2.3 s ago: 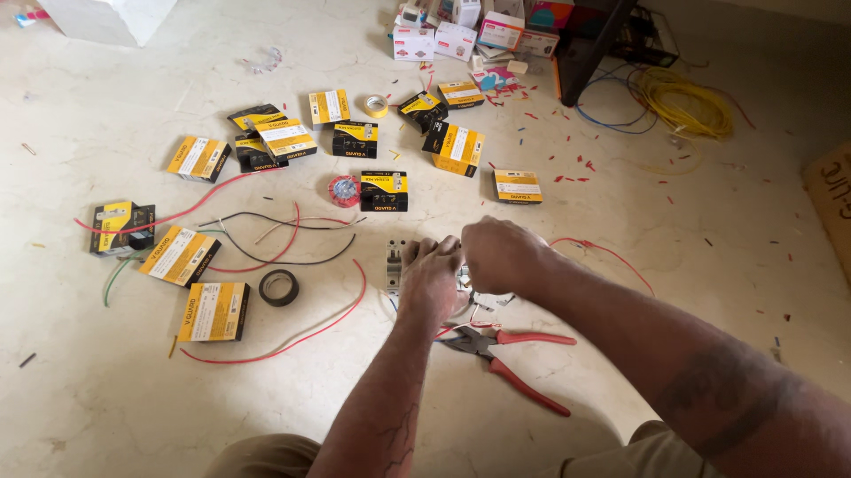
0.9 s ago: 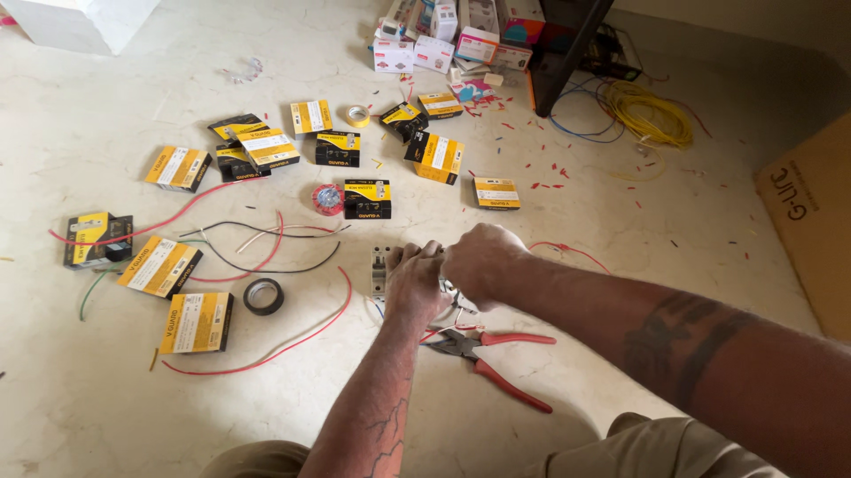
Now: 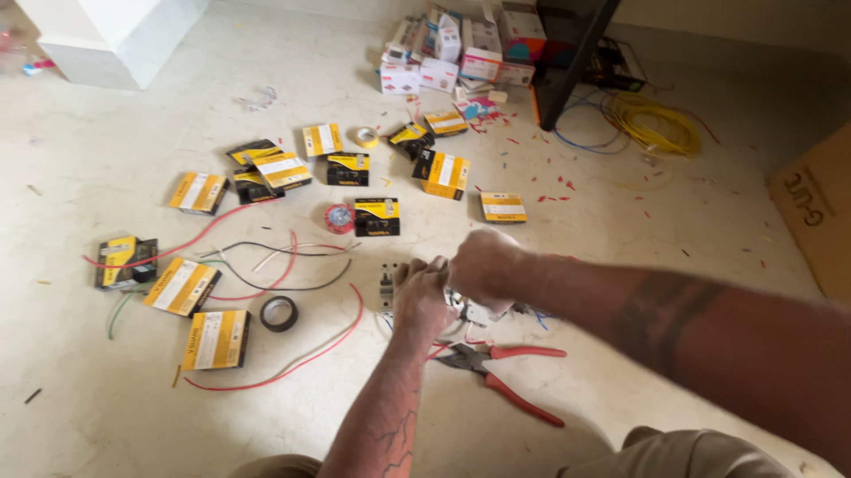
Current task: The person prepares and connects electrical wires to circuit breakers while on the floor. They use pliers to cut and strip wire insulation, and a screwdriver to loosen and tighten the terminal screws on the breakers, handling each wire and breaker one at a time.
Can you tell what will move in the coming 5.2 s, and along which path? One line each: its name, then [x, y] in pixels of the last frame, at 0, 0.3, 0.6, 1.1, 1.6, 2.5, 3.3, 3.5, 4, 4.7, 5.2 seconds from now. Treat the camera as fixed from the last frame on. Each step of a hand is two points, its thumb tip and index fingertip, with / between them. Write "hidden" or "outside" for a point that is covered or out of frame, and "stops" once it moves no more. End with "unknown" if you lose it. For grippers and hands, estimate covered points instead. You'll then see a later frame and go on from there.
yellow screwdriver: hidden [486, 209] [512, 235] [477, 230] [438, 251] [474, 290] stops
left hand: [452, 309]/[451, 277] [450, 298]/[460, 266] [459, 289]/[461, 264] [438, 284]/[457, 273] [447, 309]/[451, 288] [444, 308]/[458, 263] [443, 311]/[458, 264] [444, 310]/[459, 264] [445, 302]/[457, 266] [442, 297]/[455, 266] [440, 298]/[455, 257]
right hand: [496, 295]/[486, 294] [488, 198]/[478, 238] [516, 235]/[474, 259] [480, 225]/[468, 266] [439, 242]/[455, 279] [477, 289]/[480, 287] [473, 284]/[484, 287] [474, 285]/[490, 283] [462, 291]/[479, 281] [470, 291]/[481, 287] [470, 294]/[484, 286]

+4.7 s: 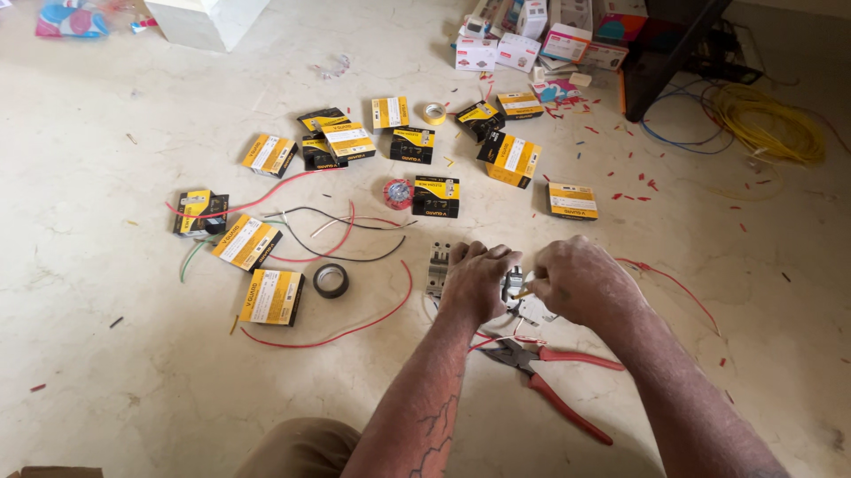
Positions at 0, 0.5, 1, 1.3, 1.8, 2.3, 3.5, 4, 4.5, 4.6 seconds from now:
short red wire: [481, 344] [481, 344] [449, 381] [525, 334] [552, 400] [553, 392] [532, 343] [522, 392] [517, 390] [515, 389]
left hand: [499, 288]/[518, 257] [498, 289]/[520, 248] [527, 364]/[535, 351] [530, 338]/[527, 337] [514, 321]/[516, 332] [513, 320]/[516, 331] [519, 319]/[524, 327] [518, 321]/[520, 330] [516, 319]/[515, 323] [515, 320]/[514, 322]
right hand: [533, 286]/[545, 283] [533, 289]/[549, 283] [551, 283]/[539, 281] [542, 277]/[551, 273] [530, 297]/[544, 283] [543, 286]/[547, 274] [536, 289]/[533, 276] [535, 293]/[532, 276] [537, 281]/[528, 272] [537, 281]/[533, 268]

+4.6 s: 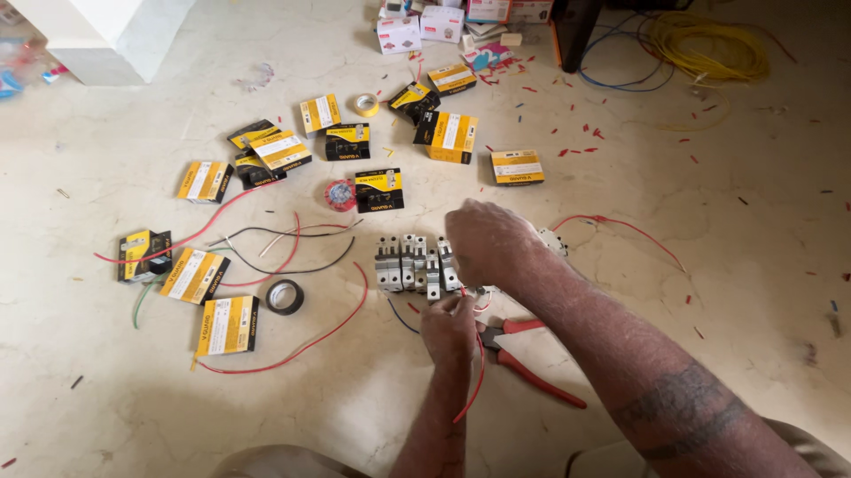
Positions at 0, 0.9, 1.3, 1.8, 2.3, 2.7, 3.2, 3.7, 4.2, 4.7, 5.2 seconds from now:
yellow screwdriver: hidden hidden hidden hidden [489, 174] [465, 228] [492, 238] [506, 231] [506, 236] [508, 241] [515, 240]
short red wire: [480, 365] [482, 363] [481, 360] [483, 359] [485, 352] [485, 365] [472, 371] [482, 395] [481, 408] [497, 402] [502, 392]
white circuit breaker: [456, 263] [456, 263] [456, 263] [456, 263] [456, 263] [452, 259] [468, 256] [482, 260] [488, 267] stops
right hand: [471, 255]/[466, 243] [472, 253]/[470, 245] [461, 257]/[451, 245] [458, 237]/[455, 229] [490, 206]/[497, 190] [448, 238]/[465, 250] [470, 254]/[502, 243] [470, 261]/[480, 244] [474, 276]/[485, 251] [471, 273]/[497, 262] [472, 266]/[488, 252]

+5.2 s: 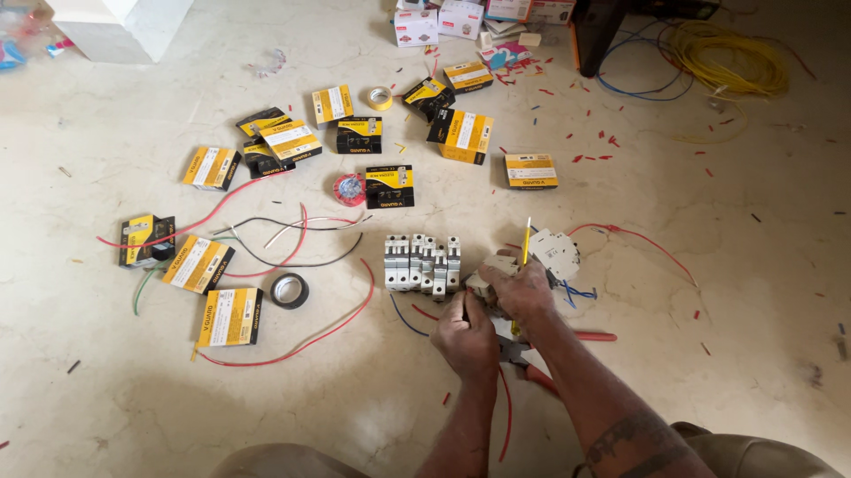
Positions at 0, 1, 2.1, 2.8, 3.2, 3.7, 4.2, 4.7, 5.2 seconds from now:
yellow screwdriver: [527, 246] [507, 251] [548, 317] [544, 312] [530, 309] [543, 310] [535, 307] [523, 316] [518, 317]
short red wire: [508, 401] [516, 373] [508, 391] [508, 390] [511, 385] [505, 382] [506, 385] [501, 388] [496, 383]
left hand: [468, 292]/[475, 303] [451, 281]/[471, 298] [475, 284]/[487, 298] [475, 281]/[485, 298] [469, 280]/[484, 297] [468, 282]/[477, 292] [470, 282]/[481, 293] [472, 281]/[479, 289] [469, 275]/[478, 282]
right hand: [481, 270]/[498, 256] [472, 280]/[479, 260] [553, 320]/[556, 308] [552, 324]/[554, 306] [549, 314]/[562, 326] [538, 320]/[555, 310] [542, 311]/[562, 317] [540, 315]/[558, 341] [535, 320]/[544, 347]

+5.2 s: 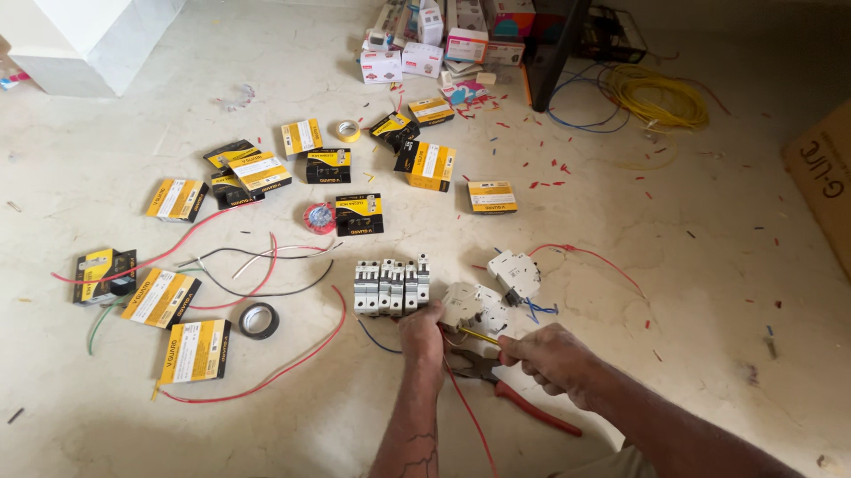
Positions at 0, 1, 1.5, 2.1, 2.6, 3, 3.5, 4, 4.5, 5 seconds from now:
yellow screwdriver: [484, 337] [474, 334] [484, 340] [475, 341] [477, 338] [478, 342] [475, 338] [480, 341] [472, 322] [471, 326]
short red wire: [467, 404] [459, 402] [470, 407] [479, 406] stops
right hand: [499, 339]/[509, 364] [492, 366]/[504, 342] [488, 378]/[499, 347] [489, 359]/[499, 365] [487, 353]/[504, 357] [494, 356]/[498, 371] [492, 355]/[506, 360] [487, 351]/[499, 357] [500, 349]/[505, 317] [504, 367]/[503, 327]

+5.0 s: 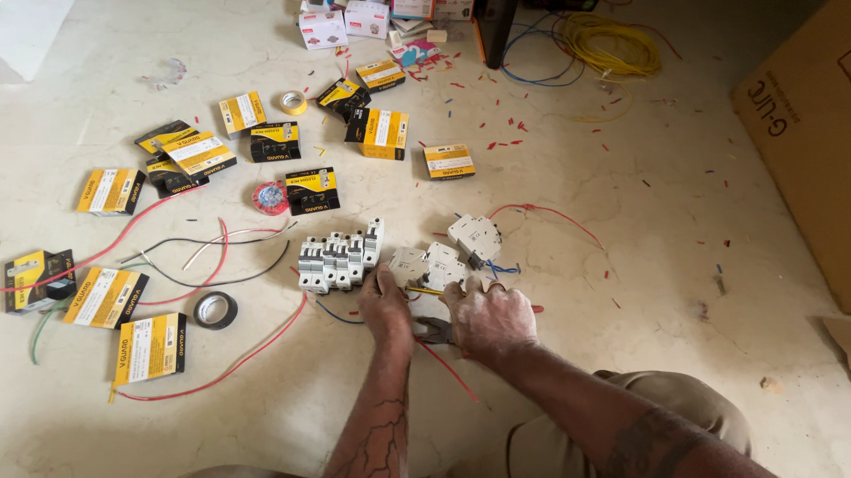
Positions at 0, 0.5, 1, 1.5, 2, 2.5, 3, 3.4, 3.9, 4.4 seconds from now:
yellow screwdriver: [427, 291] [435, 298] [431, 300] [421, 287] [424, 287] [433, 293] [470, 259] [442, 268] hidden hidden
short red wire: [443, 362] [443, 370] [439, 369] [445, 355] [445, 356] [437, 366] [441, 341] [430, 330] [401, 332] [424, 319]
left hand: [382, 268]/[395, 268] [386, 269]/[392, 265] [384, 268]/[394, 262] [374, 268]/[391, 263] [377, 268]/[391, 260] [387, 266]/[403, 260] [381, 268]/[394, 279] [392, 267]/[400, 275] [391, 296]/[399, 287] [414, 314]/[407, 284]
right hand: [462, 327]/[459, 288] [451, 305]/[463, 314] [445, 302]/[456, 319] [446, 297]/[455, 292] [454, 309]/[455, 289] [448, 303]/[463, 316] [474, 267]/[479, 262] [451, 301]/[467, 276] [444, 303]/[406, 266] [422, 313]/[405, 263]

